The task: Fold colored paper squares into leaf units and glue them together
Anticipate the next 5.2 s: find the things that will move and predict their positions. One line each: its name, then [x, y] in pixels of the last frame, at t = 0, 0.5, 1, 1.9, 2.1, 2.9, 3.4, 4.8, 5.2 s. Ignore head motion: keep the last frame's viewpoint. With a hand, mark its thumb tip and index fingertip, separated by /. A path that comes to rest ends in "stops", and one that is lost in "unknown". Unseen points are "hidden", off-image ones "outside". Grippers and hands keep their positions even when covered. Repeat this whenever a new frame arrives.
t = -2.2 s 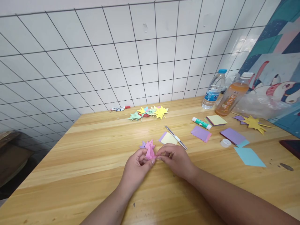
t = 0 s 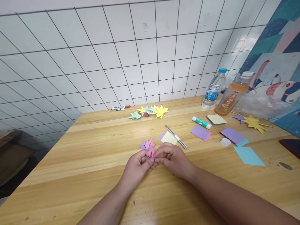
pink folded paper leaf unit: [150, 153] [152, 155] [154, 152] [154, 154] [154, 154] [153, 154] [153, 157] stops
left hand: [158, 158]/[156, 159] [154, 152]/[155, 162] [158, 158]/[159, 161] [158, 159]/[159, 160] [159, 159]/[159, 161] [156, 158]/[156, 157] [157, 160]/[156, 162] [157, 157]/[155, 160] [155, 154]/[155, 160]
right hand: [157, 159]/[153, 157] [156, 158]/[157, 157] [160, 156]/[159, 155] [157, 158]/[157, 152] [157, 158]/[159, 158] [158, 155]/[159, 158] [158, 155]/[160, 159] [160, 158]/[154, 148] [162, 155]/[155, 147]

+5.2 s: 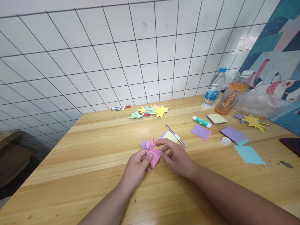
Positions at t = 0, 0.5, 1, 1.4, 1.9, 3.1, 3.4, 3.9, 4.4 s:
pink folded paper leaf unit: [155, 157] [153, 158] [153, 159] [153, 161] [153, 157] [156, 163] [153, 162] [154, 160] [158, 158]
left hand: [156, 153]/[155, 159] [155, 152]/[156, 157] [156, 154]/[156, 158] [157, 155]/[156, 162] [160, 161]/[159, 160] [157, 156]/[158, 159] [153, 153]/[152, 157] [152, 152]/[152, 155] [155, 155]/[154, 158]
right hand: [162, 154]/[155, 146] [160, 154]/[153, 155] [159, 156]/[155, 157] [158, 159]/[155, 158] [160, 160]/[157, 159] [157, 159]/[159, 162] [157, 159]/[157, 161] [157, 159]/[157, 160] [159, 152]/[160, 155]

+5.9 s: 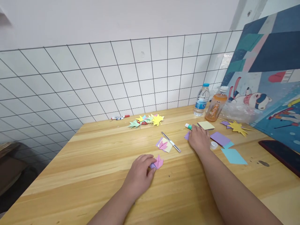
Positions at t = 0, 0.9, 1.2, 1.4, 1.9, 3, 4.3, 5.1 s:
green and white glue stick: [189, 127] [178, 130] [170, 140] [167, 152] [164, 156] [167, 150] [164, 159] [163, 156]
left hand: [153, 168]/[158, 161] [164, 178]/[170, 176] [158, 184]/[163, 170] [163, 191]/[166, 179] [164, 192]/[166, 169] [162, 189]/[166, 168] [159, 188]/[162, 170] [160, 190]/[163, 170]
right hand: [191, 131]/[193, 125] [181, 131]/[174, 128] [171, 137]/[170, 138] [162, 150]/[165, 153] [159, 158]/[162, 160] [163, 148]/[164, 150] [159, 160]/[163, 161] [158, 158]/[162, 159]

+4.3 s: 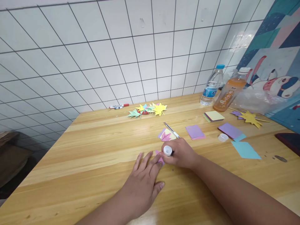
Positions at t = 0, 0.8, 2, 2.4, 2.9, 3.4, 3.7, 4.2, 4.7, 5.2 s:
pink folded paper leaf unit: [166, 136] [166, 136] [166, 136] [166, 136] [166, 136] [166, 136] [164, 138] [166, 147] [164, 155] [162, 156]
green and white glue stick: [167, 152] [166, 149] [167, 151] [175, 137] [182, 122] stops
left hand: [161, 182]/[165, 163] [163, 184]/[166, 164] [164, 186]/[166, 164] [165, 185]/[166, 164] [160, 173]/[165, 165] [156, 169]/[164, 165] [154, 168]/[164, 164] [150, 168]/[162, 163] [156, 169]/[163, 162] [157, 169]/[163, 163]
right hand: [161, 154]/[166, 155] [160, 151]/[165, 152] [161, 152]/[165, 153] [174, 134]/[174, 135] [182, 123]/[182, 119] [182, 126]/[188, 113] [170, 135]/[172, 134] [171, 144]/[169, 147] [170, 150]/[170, 152] [166, 154]/[167, 154]

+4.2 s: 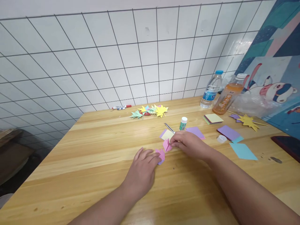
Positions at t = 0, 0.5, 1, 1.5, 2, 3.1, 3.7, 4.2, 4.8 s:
pink folded paper leaf unit: [167, 146] [165, 154] [164, 155] [165, 156] [165, 155] [164, 154] [162, 151] [157, 146] [148, 142]
pink and purple paper leaf assembly: [160, 156] [160, 157] [159, 157] [160, 157] [160, 154] [159, 153] [157, 153] [152, 148] [143, 143]
pale yellow paper square: [167, 136] [167, 136] [167, 136] [167, 136] [167, 136] [167, 136] [167, 136] [170, 136] [174, 137]
left hand: [152, 166]/[163, 161] [158, 167]/[164, 161] [158, 167]/[164, 162] [158, 167]/[164, 162] [158, 168]/[167, 161] [158, 169]/[170, 160] [150, 160]/[161, 154] [154, 159]/[159, 152] [147, 153]/[150, 145]
right hand: [171, 144]/[170, 147] [171, 149]/[171, 152] [167, 154]/[168, 154] [169, 153]/[170, 156] [168, 153]/[169, 155] [163, 150]/[167, 147] [169, 136]/[173, 140] [175, 139]/[173, 141] [175, 133]/[173, 133]

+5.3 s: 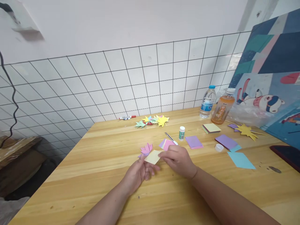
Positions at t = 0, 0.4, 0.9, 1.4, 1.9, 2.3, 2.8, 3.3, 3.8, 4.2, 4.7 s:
left hand: [146, 154]/[157, 159] [149, 156]/[151, 153] [151, 159]/[153, 154] [155, 162]/[156, 163] [153, 162]/[155, 162] [153, 164]/[153, 170] [151, 162]/[150, 170] [153, 162]/[153, 167] [147, 153]/[152, 156] [151, 159]/[155, 158] [151, 157]/[154, 155]
right hand: [163, 156]/[159, 157] [160, 159]/[156, 160] [160, 160]/[156, 161] [157, 158]/[159, 158] [157, 158]/[159, 161] [155, 166]/[156, 165] [158, 160]/[161, 162] [158, 159]/[159, 162] [161, 153]/[163, 156] [160, 156]/[159, 159] [159, 163]/[152, 155]

